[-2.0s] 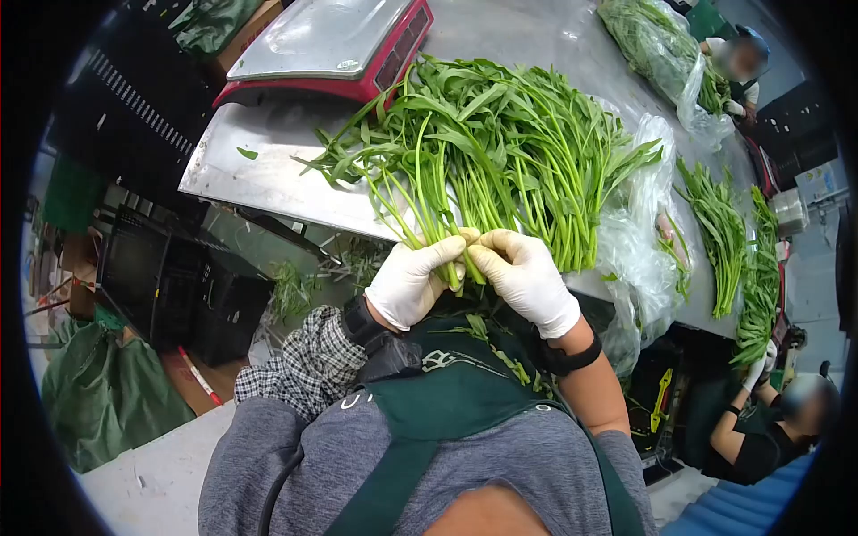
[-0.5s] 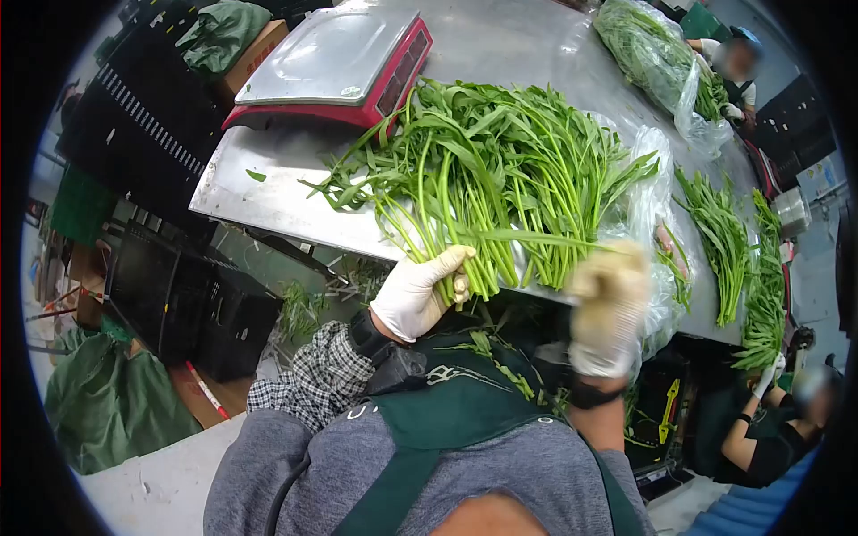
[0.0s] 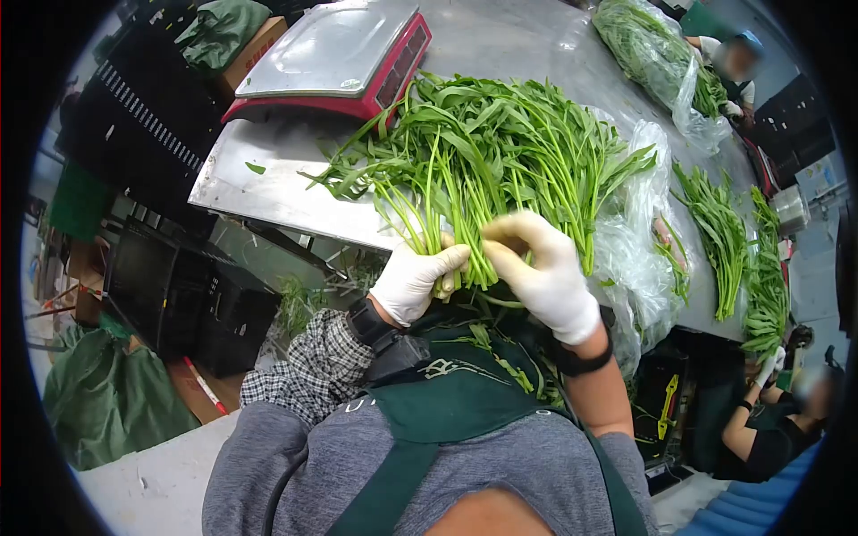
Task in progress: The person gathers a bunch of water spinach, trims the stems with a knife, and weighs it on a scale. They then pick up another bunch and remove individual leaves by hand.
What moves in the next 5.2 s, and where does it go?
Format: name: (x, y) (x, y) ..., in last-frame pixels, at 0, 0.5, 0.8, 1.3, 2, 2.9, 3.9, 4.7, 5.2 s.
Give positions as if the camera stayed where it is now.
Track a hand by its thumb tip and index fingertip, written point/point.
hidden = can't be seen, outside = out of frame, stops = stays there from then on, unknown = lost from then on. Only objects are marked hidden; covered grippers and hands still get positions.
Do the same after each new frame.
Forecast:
bunch of water spinach: (418, 208) (415, 204) (401, 189) (398, 196) (402, 204) (400, 198) (382, 202) (407, 201) (414, 201)
left hand: (465, 248)/(457, 249) (460, 246)/(451, 247) (420, 218)/(436, 222) (424, 228)/(441, 231) (427, 234)/(442, 248) (429, 235)/(446, 231) (409, 241)/(419, 249) (448, 256)/(453, 254) (452, 251)/(459, 249)
right hand: (493, 249)/(496, 235) (530, 186)/(529, 188) (535, 227)/(534, 219) (561, 222)/(561, 221) (491, 261)/(496, 255) (523, 229)/(529, 230) (643, 302)/(618, 276) (500, 259)/(503, 263) (474, 229)/(475, 225)

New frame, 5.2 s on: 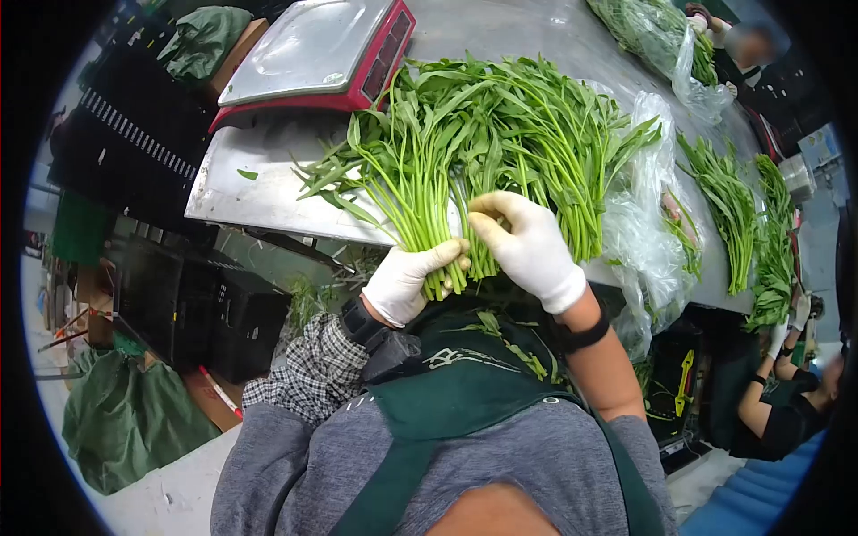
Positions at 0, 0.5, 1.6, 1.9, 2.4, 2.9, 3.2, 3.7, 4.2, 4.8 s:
bunch of water spinach: (409, 194) (411, 183) (425, 184) (409, 165) (414, 166) (419, 177) (419, 176) (407, 169) (404, 172) (415, 181)
left hand: (454, 243)/(461, 240) (464, 247)/(466, 235) (461, 249)/(468, 249) (427, 233)/(440, 234) (434, 231)/(451, 230) (451, 240)/(465, 233) (446, 235)/(462, 232) (424, 225)/(439, 220) (424, 225)/(440, 226) (444, 228)/(460, 236)
right hand: (474, 219)/(475, 214) (456, 203)/(460, 201) (483, 189)/(486, 188) (622, 249)/(619, 242) (505, 253)/(516, 245) (474, 256)/(479, 257) (472, 245)/(478, 235) (587, 346)/(592, 338) (510, 207)/(501, 196) (539, 198)/(535, 187)

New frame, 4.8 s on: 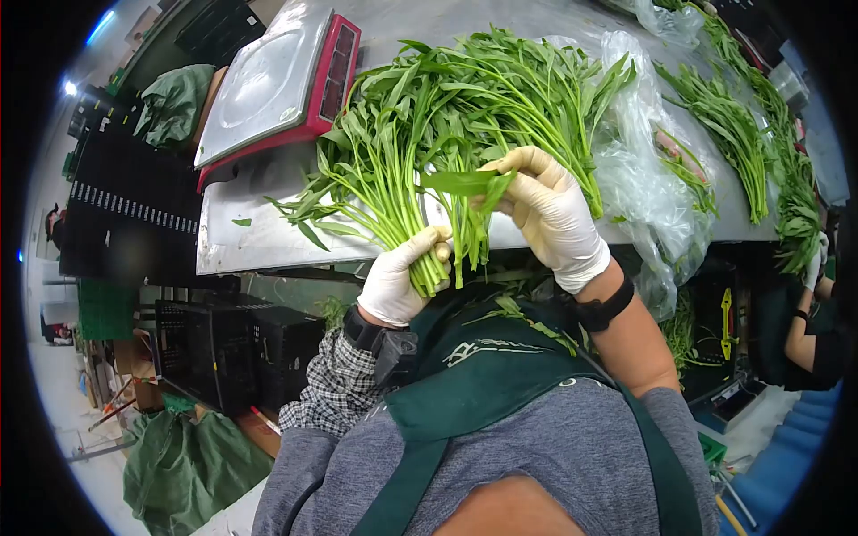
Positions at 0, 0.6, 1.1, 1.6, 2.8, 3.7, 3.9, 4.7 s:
bunch of water spinach: (386, 190) (391, 181) (389, 184) (383, 181) (389, 177) (384, 186) (390, 182) (364, 178)
water spinach leaf: (463, 182) (475, 237) (548, 276) hidden hidden hidden hidden hidden
left hand: (426, 229)/(446, 233) (440, 219)/(465, 217) (439, 230)/(455, 224) (442, 234)/(446, 217) (451, 236)/(450, 217) (445, 242)/(448, 224) (439, 231)/(460, 226) (402, 220)/(415, 229)
right hand: (508, 175)/(500, 165) (473, 216)/(465, 208) (588, 274)/(581, 256) (467, 204)/(467, 195) (450, 142)/(453, 146) (470, 125)/(462, 137) (492, 118)/(484, 131) (544, 286)/(547, 299)

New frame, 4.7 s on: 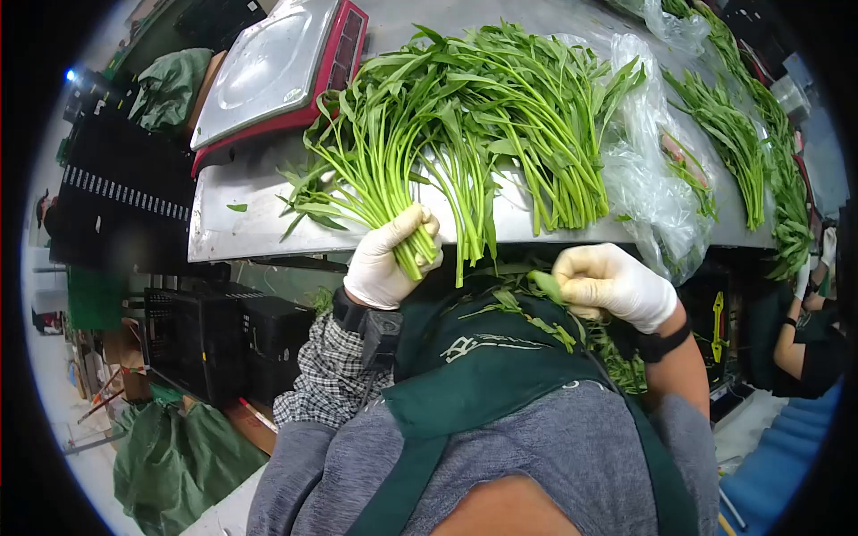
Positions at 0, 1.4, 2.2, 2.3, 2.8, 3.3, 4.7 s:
bunch of water spinach: (373, 163) (379, 180) (382, 183) (400, 184) (399, 175) (388, 175) (396, 164)
left hand: (411, 209)/(424, 219) (412, 237)/(435, 237) (420, 244)/(440, 236) (434, 245)/(453, 232) (452, 243)/(461, 233) (429, 233)/(450, 224) (438, 234)/(455, 217)
right hand: (556, 282)/(558, 295) (479, 243)/(492, 238) (474, 242)/(481, 248) (463, 248)/(472, 257) (443, 201)/(459, 207) (454, 233)/(453, 237) (604, 276)/(602, 267)

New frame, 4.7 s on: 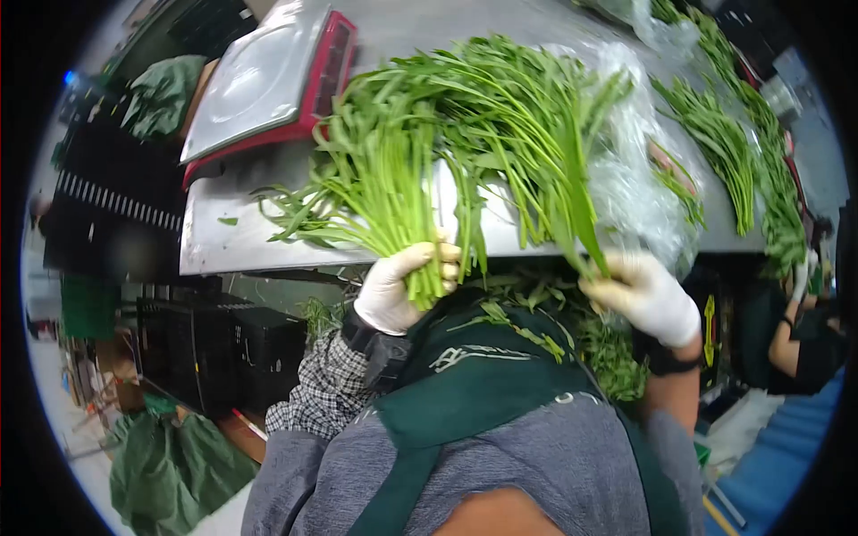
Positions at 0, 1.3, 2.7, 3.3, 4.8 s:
bunch of water spinach: (382, 181) (355, 182) (369, 187) (375, 183) (380, 183)
left hand: (424, 250)/(441, 233) (402, 237)/(411, 223) (410, 238)/(424, 226) (424, 241)/(439, 224) (432, 241)/(441, 226)
right hand: (589, 289)/(588, 280) (604, 304)/(610, 301) (465, 296)/(474, 291) (464, 270)/(469, 289) (521, 297)/(519, 272)

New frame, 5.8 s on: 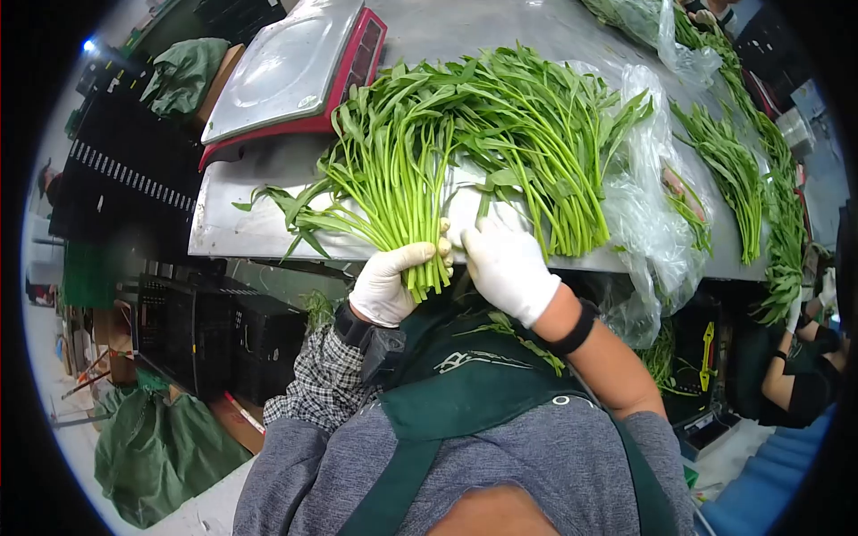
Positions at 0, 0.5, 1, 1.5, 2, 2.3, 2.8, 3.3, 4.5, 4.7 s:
bunch of water spinach: (391, 185) (398, 182) (406, 177) (410, 178) (405, 180) (421, 187) (386, 181) (415, 170) (434, 185) (434, 186)
left hand: (428, 249)/(442, 224) (447, 247)/(459, 226) (459, 246)/(465, 233) (463, 245)/(470, 234) (457, 239)/(469, 229) (473, 247)/(482, 232) (424, 239)/(446, 209) (451, 237)/(475, 216) (487, 249)/(493, 233) (484, 252)/(494, 247)
right hand: (480, 257)/(485, 245) (492, 222)/(494, 206) (469, 188)/(474, 184) (467, 179)/(471, 180) (480, 235)/(480, 229) (508, 214)/(501, 214) (560, 238)/(560, 241) (555, 302)/(562, 299) (500, 281)/(509, 281) (512, 267)/(520, 255)

